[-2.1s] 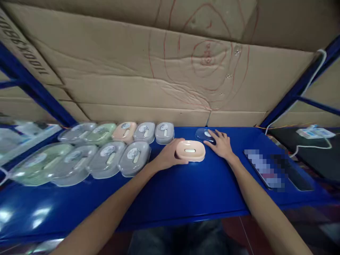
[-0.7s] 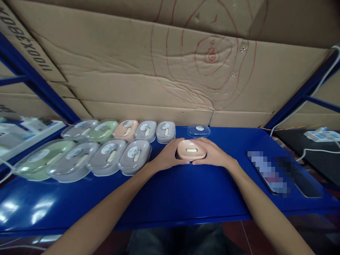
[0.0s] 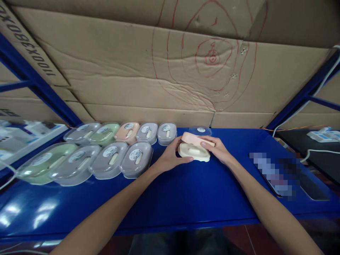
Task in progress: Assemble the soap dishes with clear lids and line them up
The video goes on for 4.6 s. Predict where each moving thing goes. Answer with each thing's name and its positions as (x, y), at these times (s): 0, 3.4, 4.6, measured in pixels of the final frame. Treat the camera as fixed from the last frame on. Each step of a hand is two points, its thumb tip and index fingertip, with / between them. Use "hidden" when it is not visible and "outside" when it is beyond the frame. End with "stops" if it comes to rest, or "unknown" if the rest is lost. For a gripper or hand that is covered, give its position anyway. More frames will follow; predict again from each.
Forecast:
peach slotted soap dish insert: (198, 140) (225, 143) (225, 143)
grey slotted soap dish insert: (167, 134) (170, 137) (190, 142)
clear lid with sticker: (167, 131) (169, 133) (190, 138)
left hand: (193, 159)/(188, 137) (177, 141)/(171, 134) (189, 152)/(182, 128)

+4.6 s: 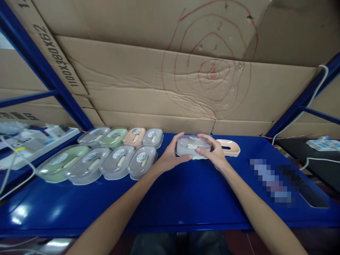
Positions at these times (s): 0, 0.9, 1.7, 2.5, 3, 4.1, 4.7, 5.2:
grey slotted soap dish insert: (193, 147) (172, 134) (195, 147) (219, 130) (222, 132) (222, 133) (231, 142) (229, 143)
white soap dish base: hidden hidden hidden (182, 138) (177, 143) (180, 145) stops
clear lid with sticker: (193, 144) (203, 137) stops
left hand: (192, 157)/(186, 134) (174, 136)/(163, 129) (195, 159)/(187, 135) (184, 145)/(175, 133) (183, 148)/(170, 137) (182, 152)/(173, 147) stops
right hand: (195, 148)/(197, 137) (205, 143)/(206, 132) (195, 158)/(194, 138) (218, 134)/(221, 129) (219, 136)/(225, 130) (218, 138)/(224, 130) (230, 145)/(234, 134) (229, 151)/(231, 137)

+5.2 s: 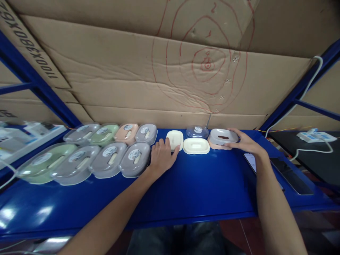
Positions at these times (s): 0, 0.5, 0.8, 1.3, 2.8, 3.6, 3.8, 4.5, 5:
white soap dish base: (196, 146) (196, 146) (196, 146) (196, 146) (196, 146) (189, 149) (192, 149) (192, 150) (190, 158)
grey slotted soap dish insert: (224, 137) (223, 137) (223, 137) (230, 149) (225, 152) (228, 152) (224, 151) (213, 149) (192, 151)
white soap dish base: (174, 140) (175, 140) (175, 140) (175, 140) (172, 138) (171, 132) (170, 136) stops
left hand: (177, 146)/(168, 141) (177, 146)/(168, 141) (177, 146)/(168, 140) (177, 146)/(168, 140) (177, 146)/(168, 141) (173, 138)/(168, 135) (173, 143)/(168, 139) (187, 160)/(185, 150) (189, 162)/(182, 138)
right hand: (224, 145)/(226, 131) (226, 143)/(225, 129) (225, 143)/(227, 129) (233, 158)/(233, 140) (211, 149)/(208, 139) (194, 156)/(190, 150) (213, 154)/(212, 142) (210, 160)/(212, 149) (193, 163)/(192, 147)

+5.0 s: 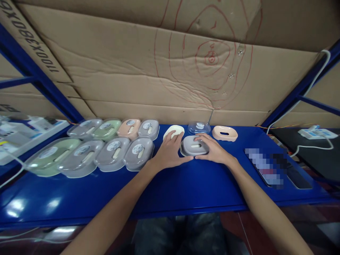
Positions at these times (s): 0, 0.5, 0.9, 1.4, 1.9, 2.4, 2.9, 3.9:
grey slotted soap dish insert: (194, 146) (194, 146) (193, 144) (187, 144) (187, 147) stops
clear lid with sticker: (199, 128) (199, 128) (199, 128) (199, 128) (199, 129) (187, 143) stops
left hand: (191, 157)/(184, 134) (187, 147)/(179, 149) (184, 144)/(181, 139) (182, 141)/(181, 140) (182, 140)/(183, 139) (178, 134)/(186, 138) (186, 137)/(188, 138) (190, 140)/(190, 141)
right hand: (195, 158)/(194, 143) (198, 143)/(199, 137) (202, 140)/(203, 139) (202, 126)/(204, 123) (194, 137)/(200, 123) (185, 155)/(189, 131) (182, 158)/(188, 132) (183, 158)/(187, 134)

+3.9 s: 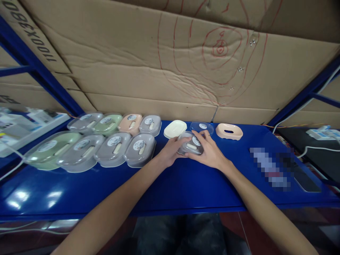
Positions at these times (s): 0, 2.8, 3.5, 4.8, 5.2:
peach slotted soap dish insert: (229, 131) (229, 131) (247, 124) (241, 118) (176, 131)
grey slotted soap dish insert: (190, 145) (196, 142) (230, 143) (231, 131) (231, 131)
clear lid with sticker: (191, 142) (197, 140) (231, 141) (231, 128) (231, 128)
left hand: (193, 138)/(193, 138) (194, 136)/(186, 131) (225, 132)/(219, 132) (220, 125)/(220, 120) (174, 123)/(174, 122)
right hand: (185, 155)/(190, 131) (236, 143)/(234, 126) (243, 131)/(252, 129) (231, 130)/(242, 124) (184, 139)/(190, 130)

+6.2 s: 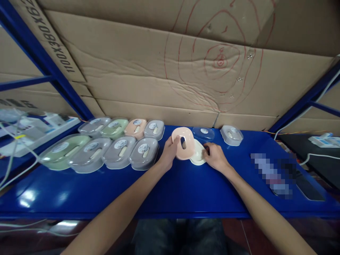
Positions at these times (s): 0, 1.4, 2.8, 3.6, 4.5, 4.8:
peach slotted soap dish insert: (183, 143) (183, 145) (195, 147) (197, 145) (217, 135) (214, 135)
white soap dish base: (197, 152) (184, 159) hidden hidden hidden hidden
clear lid with sticker: (203, 133) (203, 133) (197, 145) (197, 143) (217, 132) (215, 133)
white soap dish base: (197, 152) (184, 159) hidden hidden hidden hidden
left hand: (181, 134)/(181, 135) (183, 137)/(180, 138) (195, 140)/(198, 137) (200, 140)/(196, 141) (204, 134)/(195, 132) (161, 170)/(154, 153)
right hand: (204, 150)/(202, 149) (201, 144)/(204, 134) (195, 147)/(197, 133) (226, 133)/(230, 128) (229, 134)/(233, 129) (214, 137)/(216, 131)

